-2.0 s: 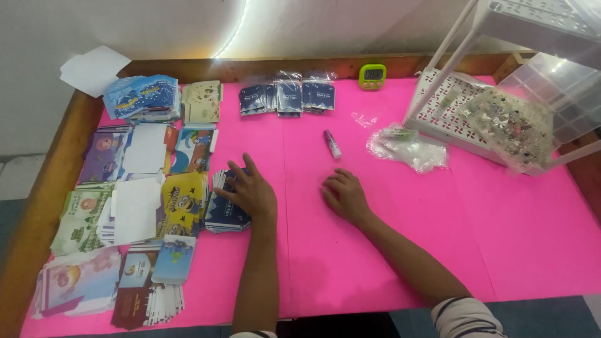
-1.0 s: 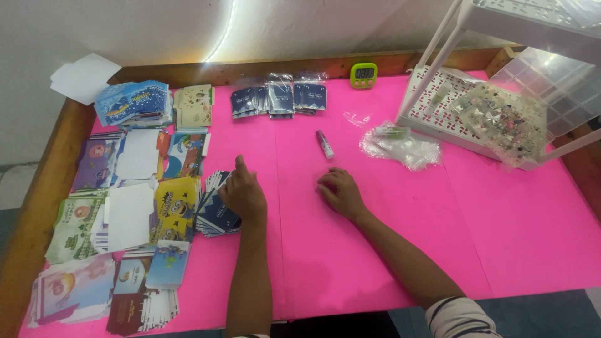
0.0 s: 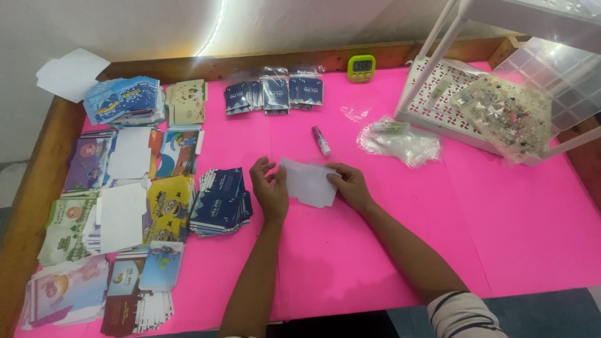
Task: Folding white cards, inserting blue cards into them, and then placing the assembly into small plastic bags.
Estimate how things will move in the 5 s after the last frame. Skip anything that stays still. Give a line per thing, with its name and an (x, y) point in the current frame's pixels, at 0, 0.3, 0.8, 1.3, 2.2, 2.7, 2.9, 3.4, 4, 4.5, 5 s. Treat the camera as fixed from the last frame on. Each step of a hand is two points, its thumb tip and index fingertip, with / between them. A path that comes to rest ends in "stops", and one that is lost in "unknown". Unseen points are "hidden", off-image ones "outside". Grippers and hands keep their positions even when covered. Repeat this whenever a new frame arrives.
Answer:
purple glue stick: (321, 141) (321, 141) (321, 141) (321, 141) (321, 141) (321, 141) (321, 141) (337, 149) (324, 160) (318, 164) (323, 164)
left hand: (281, 167)/(263, 158) (299, 179)/(300, 169) (298, 178)/(304, 176) (306, 178)/(315, 175) (313, 184)/(323, 177) (315, 181)/(318, 182) (313, 181)/(315, 174) (314, 191)/(312, 171) (320, 197)/(301, 157) stops
right hand: (328, 177)/(324, 167) (327, 176)/(318, 168) (329, 175)/(323, 172) (338, 190)/(329, 170) (332, 186)/(331, 173) (329, 164)/(325, 147) (326, 165)/(317, 153) (339, 154)/(344, 150) (329, 160)/(332, 150) (318, 163)/(315, 154) (323, 169)/(319, 153)

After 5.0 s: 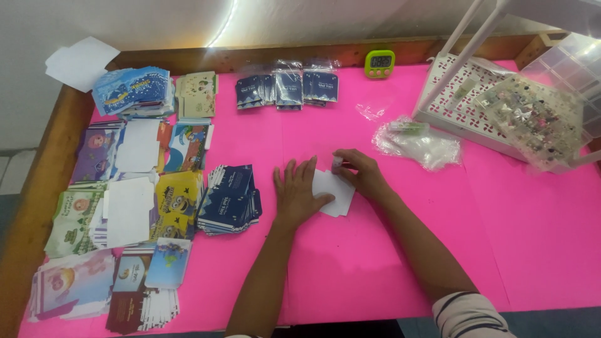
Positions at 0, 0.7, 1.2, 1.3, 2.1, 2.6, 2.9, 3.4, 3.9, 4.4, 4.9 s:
purple glue stick: (337, 164) (351, 172) (371, 159) (372, 160) (361, 170) (357, 185) (352, 195) (354, 199) (400, 165) (389, 169) (386, 169)
left hand: (331, 197)/(315, 158) (331, 195)/(321, 171) (348, 205)/(341, 177) (345, 203)/(340, 178) (345, 207)/(343, 180) (328, 200)/(336, 173) (327, 200)/(337, 174) (325, 190)/(334, 169) (329, 192)/(339, 179) (335, 195)/(344, 185) (336, 196)/(348, 186)
right hand: (336, 169)/(333, 153) (349, 178)/(349, 161) (365, 164)/(382, 145) (367, 163)/(384, 143) (354, 178)/(364, 156) (349, 190)/(354, 174) (345, 200)/(352, 185) (343, 209)/(357, 190) (408, 163)/(401, 162) (377, 175)/(389, 164) (375, 174)/(388, 163)

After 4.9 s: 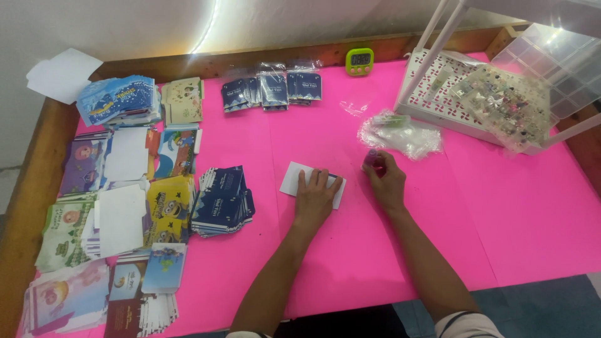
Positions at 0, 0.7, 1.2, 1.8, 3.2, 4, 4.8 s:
left hand: (327, 190)/(339, 179) (338, 192)/(335, 180) (333, 192)/(333, 172) (327, 190)/(332, 174) (326, 190)/(327, 166) (299, 173)/(293, 159) (296, 176)/(278, 166)
right hand: (362, 165)/(374, 154) (376, 169)/(375, 164) (348, 186)/(340, 180) (339, 186)/(339, 181) (329, 206)/(339, 181) (326, 204)/(328, 181) (323, 204)/(324, 181)

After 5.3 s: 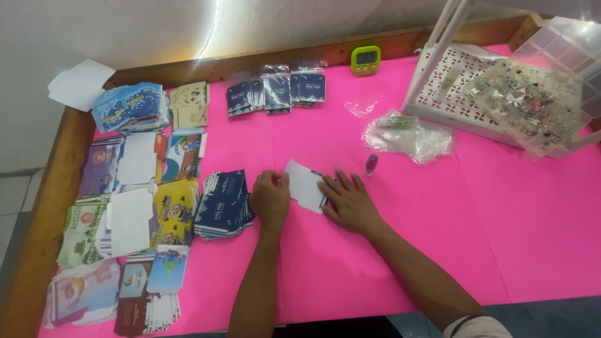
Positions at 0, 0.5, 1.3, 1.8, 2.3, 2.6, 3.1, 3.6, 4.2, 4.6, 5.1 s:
navy and white paper envelope card: (306, 186) (316, 189) (318, 192) (318, 192) (316, 193) (317, 192) (317, 193) (318, 193) (313, 194) stops
left hand: (283, 175)/(279, 176) (304, 178)/(305, 169) (305, 181)/(310, 173) (304, 187)/(313, 175) (305, 190)/(306, 165) (305, 186)/(309, 162) (300, 189)/(314, 164) (298, 192)/(315, 168) (303, 183)/(304, 165) (302, 186)/(310, 176) (298, 196)/(304, 186)
right hand: (322, 208)/(319, 185) (322, 210)/(323, 178) (324, 204)/(327, 199) (325, 204)/(327, 198) (325, 204)/(327, 199) (326, 204)/(328, 199) (324, 203)/(326, 198) (322, 202)/(327, 196) (311, 189)/(310, 180) stops

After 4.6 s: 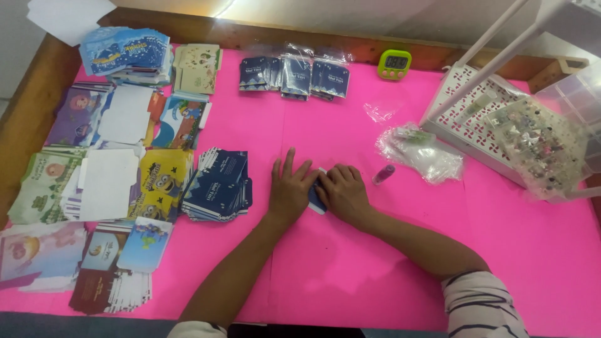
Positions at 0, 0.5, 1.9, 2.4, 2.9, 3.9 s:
navy and white paper envelope card: (316, 192) (316, 192) (319, 191) (306, 184) stops
left hand: (308, 181)/(318, 172) (302, 190)/(310, 181) (307, 186)/(307, 186) (303, 189)/(287, 156) (303, 189)/(292, 157) (308, 190)/(312, 183)
right hand: (318, 186)/(319, 173) (318, 187)/(319, 173) (324, 190)/(326, 183) (333, 184)/(325, 188) (387, 120)/(393, 102) (371, 124)/(369, 118)

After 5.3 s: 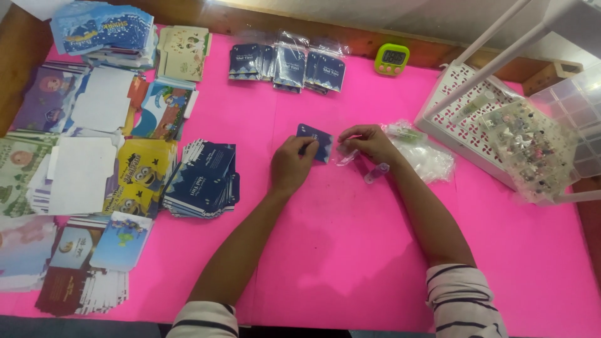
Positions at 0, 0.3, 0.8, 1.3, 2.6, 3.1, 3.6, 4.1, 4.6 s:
navy and white paper envelope card: (313, 144) (315, 143) (315, 137) (324, 149) (325, 147) (326, 149) (328, 140) (327, 150) (328, 148)
small clear plastic bag: (347, 152) (348, 148) (356, 133) (356, 132) (350, 136) (349, 121) (357, 119) (348, 137) (345, 137)
left hand: (318, 144)/(314, 142) (324, 147)/(316, 142) (306, 151)/(297, 121) (313, 155)/(313, 133) (311, 148)/(315, 150) (327, 156)/(329, 165) (304, 154)/(315, 128) (312, 147)/(320, 138) (314, 149)/(315, 134)
right hand: (344, 143)/(340, 135) (346, 143)/(343, 132) (356, 127)/(365, 106) (353, 125)/(361, 120) (346, 142)/(347, 120) (344, 144)/(346, 122) (347, 138)/(349, 118) (338, 145)/(339, 130) (342, 149)/(342, 144)

